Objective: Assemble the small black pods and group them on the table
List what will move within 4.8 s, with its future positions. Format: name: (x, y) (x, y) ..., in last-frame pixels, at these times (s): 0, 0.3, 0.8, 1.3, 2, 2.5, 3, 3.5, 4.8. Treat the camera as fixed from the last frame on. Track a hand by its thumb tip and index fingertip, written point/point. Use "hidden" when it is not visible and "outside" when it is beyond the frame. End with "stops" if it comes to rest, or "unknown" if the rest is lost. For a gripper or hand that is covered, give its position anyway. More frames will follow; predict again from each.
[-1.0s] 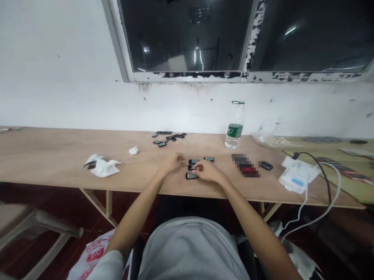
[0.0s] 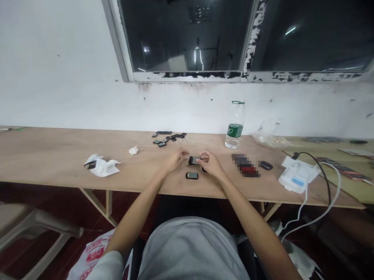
small black pod with grey face: (195, 160) (195, 159) (195, 159) (195, 162) (194, 168) stops
left hand: (188, 157)/(188, 155) (192, 159)/(194, 156) (193, 161)/(192, 160) (192, 165)/(190, 160) (189, 164)/(190, 163) (186, 166)/(190, 164) (185, 166)/(188, 164) (188, 162)/(190, 159) (193, 167)/(191, 165)
right hand: (196, 160)/(199, 157) (197, 157)/(199, 156) (196, 159)/(198, 157) (196, 161)/(196, 159) (194, 166)/(193, 166) (201, 167)/(192, 163) (199, 165)/(197, 165) (199, 165)/(196, 162) (195, 163)/(190, 162)

